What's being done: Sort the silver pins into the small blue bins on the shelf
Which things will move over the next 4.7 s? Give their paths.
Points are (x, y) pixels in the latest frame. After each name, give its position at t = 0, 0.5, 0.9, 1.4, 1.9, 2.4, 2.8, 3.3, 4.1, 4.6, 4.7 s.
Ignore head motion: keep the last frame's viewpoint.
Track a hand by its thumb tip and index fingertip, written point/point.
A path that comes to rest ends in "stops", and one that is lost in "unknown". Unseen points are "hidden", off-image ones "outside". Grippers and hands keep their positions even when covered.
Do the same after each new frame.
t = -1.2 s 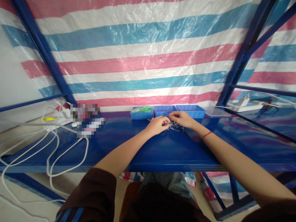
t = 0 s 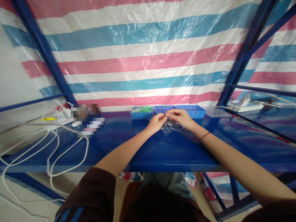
silver pin: (166, 115) (166, 114) (184, 110) hidden hidden hidden hidden hidden hidden hidden hidden
left hand: (167, 118)/(167, 118) (164, 113)/(165, 113) (168, 127)/(169, 125) (169, 128)/(170, 129) (169, 125)/(170, 126) (164, 113)/(164, 114) (163, 113)/(163, 114) (167, 117)/(167, 118) (164, 115)/(164, 115) (171, 130)/(170, 126) (171, 131)/(171, 127)
right hand: (167, 115)/(165, 114) (167, 115)/(167, 116) (185, 107)/(185, 109) (177, 108)/(176, 111) (174, 109)/(173, 113) (166, 118)/(166, 120) (167, 116)/(167, 118) (168, 114)/(168, 115) (169, 114)/(168, 115) (188, 107)/(190, 109) (190, 108)/(190, 108)

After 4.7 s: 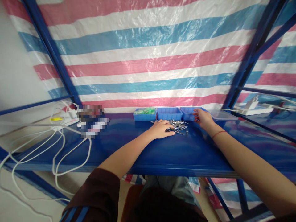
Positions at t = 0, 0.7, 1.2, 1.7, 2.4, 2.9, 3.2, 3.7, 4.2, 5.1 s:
silver pin: hidden (171, 119) (168, 118) (170, 117) (170, 116) (187, 105) (188, 109) hidden hidden hidden
left hand: (175, 134)/(174, 130) (170, 120)/(172, 121) (166, 117)/(167, 118) (170, 119)/(170, 122) (169, 118)/(169, 117) (179, 131)/(178, 127) (178, 135)/(177, 135) (168, 118)/(169, 120) (171, 119)/(172, 118) (172, 129)/(174, 128)
right hand: (194, 110)/(195, 111) (172, 123)/(171, 124) (169, 119)/(169, 121) (170, 117)/(170, 118) (171, 116)/(169, 116) (187, 108)/(187, 112) (189, 109)/(187, 112) (171, 119)/(169, 118) (171, 116)/(171, 116) (190, 109)/(189, 111)

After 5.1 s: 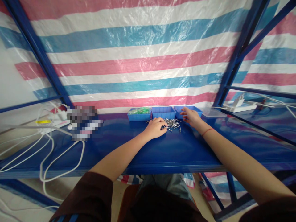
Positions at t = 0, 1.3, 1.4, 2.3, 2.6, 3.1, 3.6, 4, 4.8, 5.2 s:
silver pin: hidden (165, 119) (165, 118) (164, 116) (164, 118) (163, 116) (186, 108) hidden hidden hidden
left hand: (166, 128)/(168, 127) (165, 122)/(166, 123) (164, 120)/(165, 120) (165, 118)/(166, 119) (166, 120)/(166, 122) (163, 117)/(162, 117) (166, 127)/(165, 126) (165, 128)/(163, 129) (163, 118)/(162, 118) (163, 117)/(162, 118)
right hand: (182, 108)/(181, 110) (166, 119)/(165, 120) (165, 120)/(163, 121) (165, 115)/(165, 117) (164, 117)/(164, 118) (164, 117)/(164, 118) (186, 109)/(186, 111) (182, 109)/(182, 112) (164, 121)/(164, 122) (164, 119)/(164, 122)

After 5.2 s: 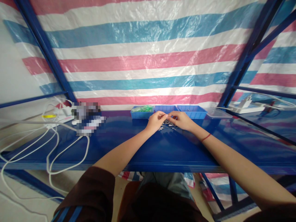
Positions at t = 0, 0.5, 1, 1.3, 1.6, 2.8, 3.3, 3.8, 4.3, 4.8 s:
silver pin: (167, 115) (167, 115) (167, 113) (167, 112) (184, 104) hidden hidden hidden hidden hidden
silver pin: hidden hidden hidden hidden hidden hidden (166, 121) (166, 116) stops
left hand: (167, 116)/(166, 116) (165, 114)/(166, 114) (165, 114)/(166, 113) (165, 115)/(166, 115) (171, 124)/(167, 123) (165, 127)/(164, 128) (165, 123)/(165, 124) (165, 118)/(166, 117) (165, 114)/(165, 113) (165, 113)/(165, 113)
right hand: (167, 118)/(168, 121) (166, 117)/(166, 119) (168, 114)/(167, 115) (169, 112)/(169, 113) (185, 103)/(184, 103) (174, 114)/(172, 111) (170, 119)/(168, 116) (167, 117)/(167, 118) stops

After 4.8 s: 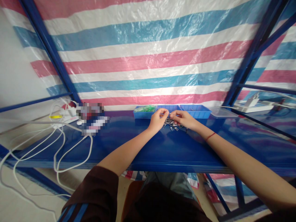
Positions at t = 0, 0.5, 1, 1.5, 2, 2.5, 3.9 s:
silver pin: hidden hidden hidden hidden hidden (168, 115) (179, 107)
left hand: (168, 112)/(168, 113) (167, 114)/(168, 114) (169, 116)/(171, 116) (173, 129)/(174, 126) (168, 126)/(172, 127) (166, 115)/(169, 114) (171, 117)/(170, 113)
right hand: (169, 116)/(171, 118) (172, 112)/(173, 112) (174, 112)/(174, 111) (192, 109)/(192, 103) (178, 114)/(176, 111) (169, 117)/(168, 117) (179, 108)/(179, 112)

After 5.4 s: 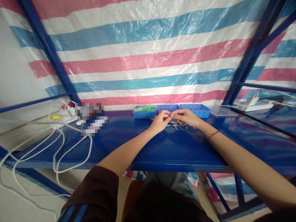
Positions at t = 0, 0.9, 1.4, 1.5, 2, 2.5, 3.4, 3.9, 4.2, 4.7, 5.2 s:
silver pin: (170, 115) (170, 114) (193, 107) (193, 108) hidden hidden hidden hidden hidden hidden hidden
left hand: (171, 118)/(171, 115) (170, 115)/(169, 114) (169, 125)/(167, 123) (168, 124)/(167, 123) (167, 124)/(166, 125) (166, 124)/(166, 125) (168, 115)/(169, 118) (167, 113)/(167, 114) (169, 112)/(170, 115) (170, 115)/(169, 114) (169, 113)/(168, 113)
right hand: (171, 116)/(170, 118) (171, 116)/(171, 118) (193, 107)/(193, 110) (193, 107)/(193, 110) (186, 108)/(186, 112) (176, 112)/(176, 117) (173, 120)/(171, 122) (169, 113)/(171, 117) (172, 111)/(172, 114) (172, 113)/(170, 113) (172, 114)/(170, 116)

